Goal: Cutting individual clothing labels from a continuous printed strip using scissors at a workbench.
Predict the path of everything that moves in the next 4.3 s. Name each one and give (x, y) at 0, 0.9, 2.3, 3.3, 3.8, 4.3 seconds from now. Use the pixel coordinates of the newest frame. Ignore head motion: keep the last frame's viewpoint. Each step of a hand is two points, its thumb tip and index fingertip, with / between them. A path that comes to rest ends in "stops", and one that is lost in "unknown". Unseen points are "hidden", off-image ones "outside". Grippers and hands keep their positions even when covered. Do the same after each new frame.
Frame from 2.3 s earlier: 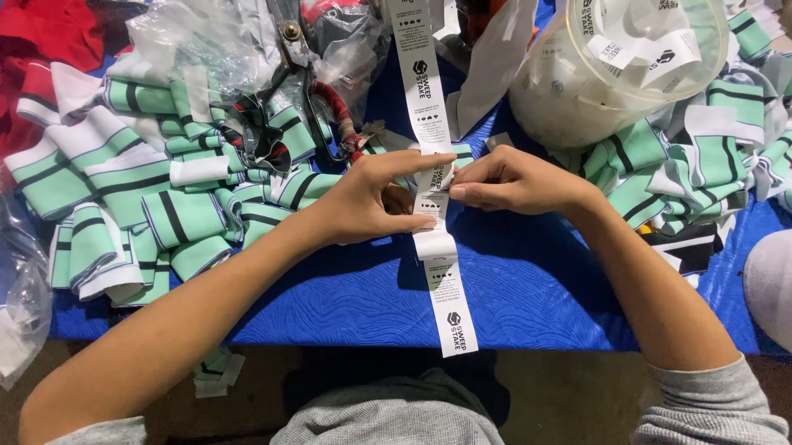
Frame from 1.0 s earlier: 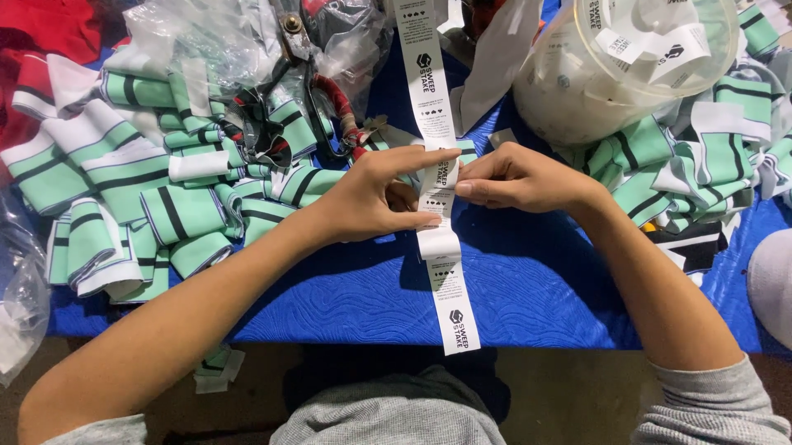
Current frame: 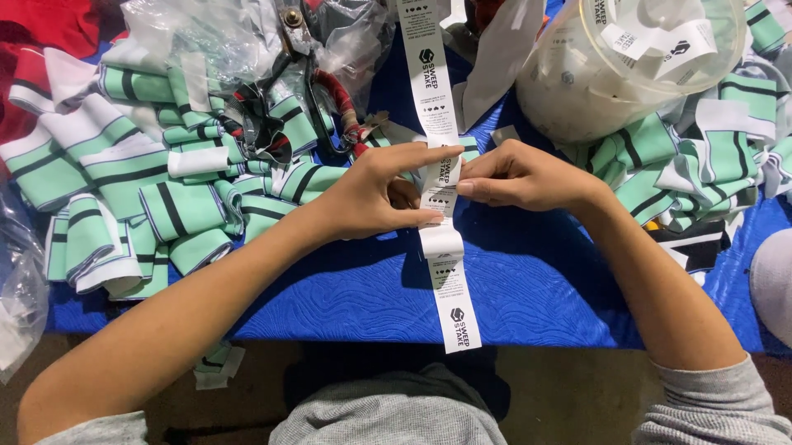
red and black thread snips: (453, 187) (452, 186) (447, 185) (472, 155) hidden hidden
long white printed label strip: (436, 109) (435, 108) (437, 105) (408, 80) (394, 57) (426, 85)
cut length of white printed labels: hidden hidden hidden (442, 255) (466, 208) (467, 206)
left hand: (441, 217)/(462, 144) (442, 217)/(463, 145) (444, 220)/(464, 146) (437, 182)/(436, 89) (422, 148)/(423, 104) (453, 200)/(457, 181)
right hand: (453, 191)/(492, 217) (452, 189)/(485, 216) (453, 190)/(472, 217) (462, 164)/(456, 133) (450, 191)/(470, 153) (460, 169)/(450, 160)

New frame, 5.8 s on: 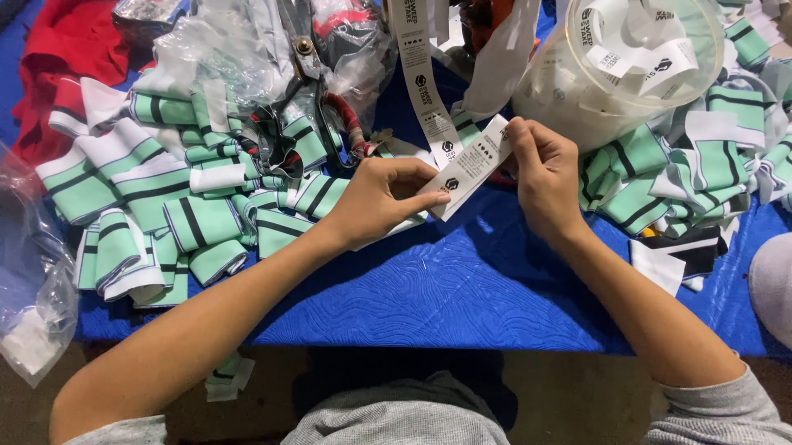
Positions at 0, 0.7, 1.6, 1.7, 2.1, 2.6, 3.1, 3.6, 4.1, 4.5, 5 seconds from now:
cut length of white printed labels: (468, 168) (466, 166) (444, 182) (445, 181) (465, 167) (465, 165) (448, 186) (444, 175) (600, 123) (618, 62) (628, 44)
left hand: (450, 203)/(452, 189) (450, 206)/(448, 186) (436, 182)/(440, 174) (435, 180)/(440, 172) (438, 182)/(439, 175) (441, 189)/(443, 180) (439, 189)/(442, 182) (437, 179)/(442, 172) (447, 194)/(454, 165) (449, 218)/(454, 180) (447, 218)/(453, 183)
right hand: (518, 121)/(495, 151) (505, 122)/(487, 148) (454, 181)/(459, 173) (461, 172)/(466, 172) (523, 139)/(488, 148) (477, 154)/(482, 141) (447, 183)/(447, 175) (452, 193)/(442, 172) (571, 118)/(618, 114) (624, 90)/(599, 89) (611, 100)/(602, 77)

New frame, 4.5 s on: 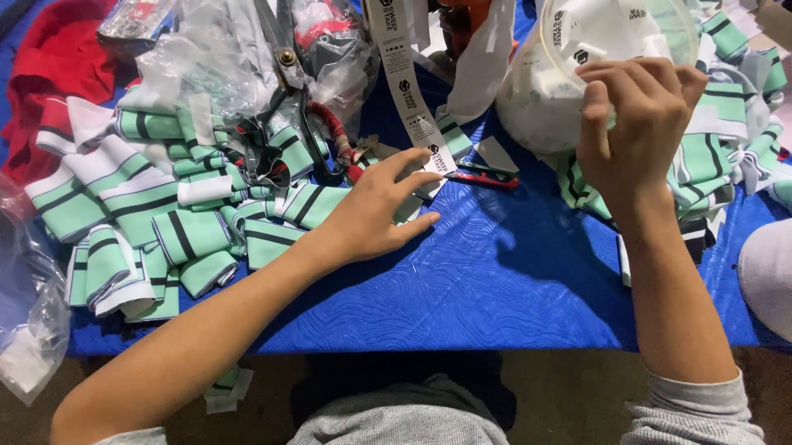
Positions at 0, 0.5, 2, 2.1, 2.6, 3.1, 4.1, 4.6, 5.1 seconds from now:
red and black thread snips: (485, 174) (485, 174) (487, 135) (491, 130) (494, 160) (533, 147) (496, 206) (489, 198) (501, 208)
long white printed label strip: (411, 106) (411, 106) (429, 134) (430, 149) (426, 109) (441, 93) (428, 111) (423, 115) (425, 117)
cut length of white printed labels: (594, 59) (598, 43) stops
left hand: (436, 219)/(440, 181) (434, 220)/(439, 185) (463, 275)/(467, 277) (470, 313)/(474, 312) (439, 237)/(427, 193) (463, 203)/(467, 186) (459, 197)/(469, 155) (445, 204)/(459, 153) (442, 215)/(464, 167)
right hand: (599, 87)/(577, 86) (585, 98)/(578, 74) (499, 137)/(502, 140) (497, 136)/(484, 155) (462, 176)/(460, 187) (490, 154)/(482, 167) (470, 218)/(474, 221) (495, 190)/(481, 201) (490, 218)/(472, 198)

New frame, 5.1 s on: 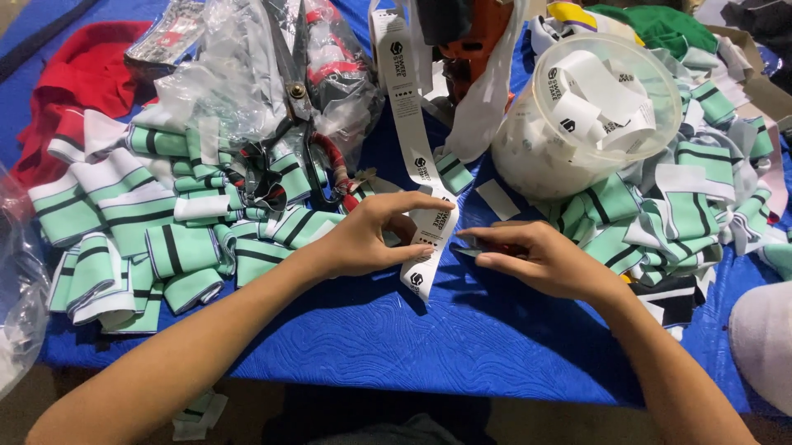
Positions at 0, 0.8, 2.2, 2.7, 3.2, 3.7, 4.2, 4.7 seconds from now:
red and black thread snips: (488, 248) (469, 248) (464, 253) (464, 251) (461, 250) hidden hidden hidden
left hand: (429, 251)/(453, 206) (433, 254)/(458, 203) (437, 269)/(466, 217) stops
right hand: (476, 257)/(460, 236) (463, 254)/(460, 266) (460, 257)/(487, 291) (465, 257)/(469, 285) (463, 259)/(459, 280) (462, 259)/(469, 287) stops

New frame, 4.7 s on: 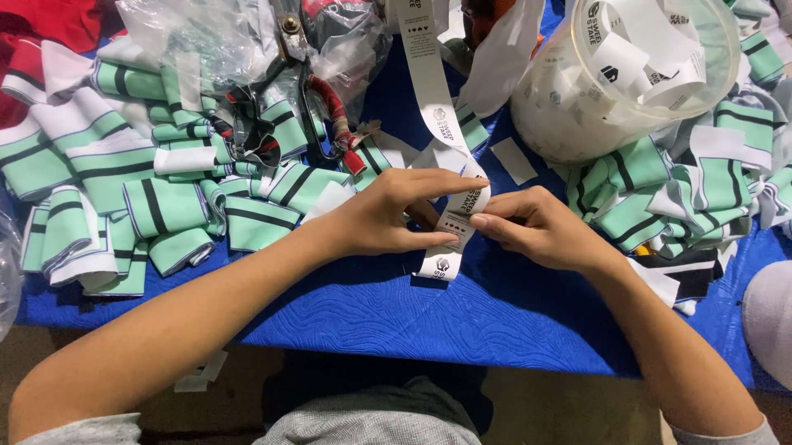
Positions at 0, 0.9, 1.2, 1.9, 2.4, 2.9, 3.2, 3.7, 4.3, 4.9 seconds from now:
long white printed label strip: (438, 115) (420, 91) (422, 87) (426, 93) (445, 110) (450, 120) (442, 124) (439, 122) (434, 162) (441, 122)
cut length of white printed labels: hidden (448, 204) (459, 207) (647, 62) stops
left hand: (453, 238)/(488, 181) (454, 196)/(460, 116) (458, 195)/(462, 125) (454, 188)/(470, 171) (467, 239)/(479, 208) (469, 272)/(478, 200) (468, 207)/(471, 179) (446, 175)/(461, 136) (447, 167)/(452, 122) (459, 223)/(469, 158)
right hand: (473, 224)/(484, 254) (478, 196)/(482, 188) (468, 203)/(467, 196) (650, 114)/(621, 110) (654, 144)/(667, 96) (481, 207)/(476, 229) (469, 224)/(462, 225) (455, 241)/(461, 244) (442, 306)/(462, 310) (491, 195)/(512, 169)

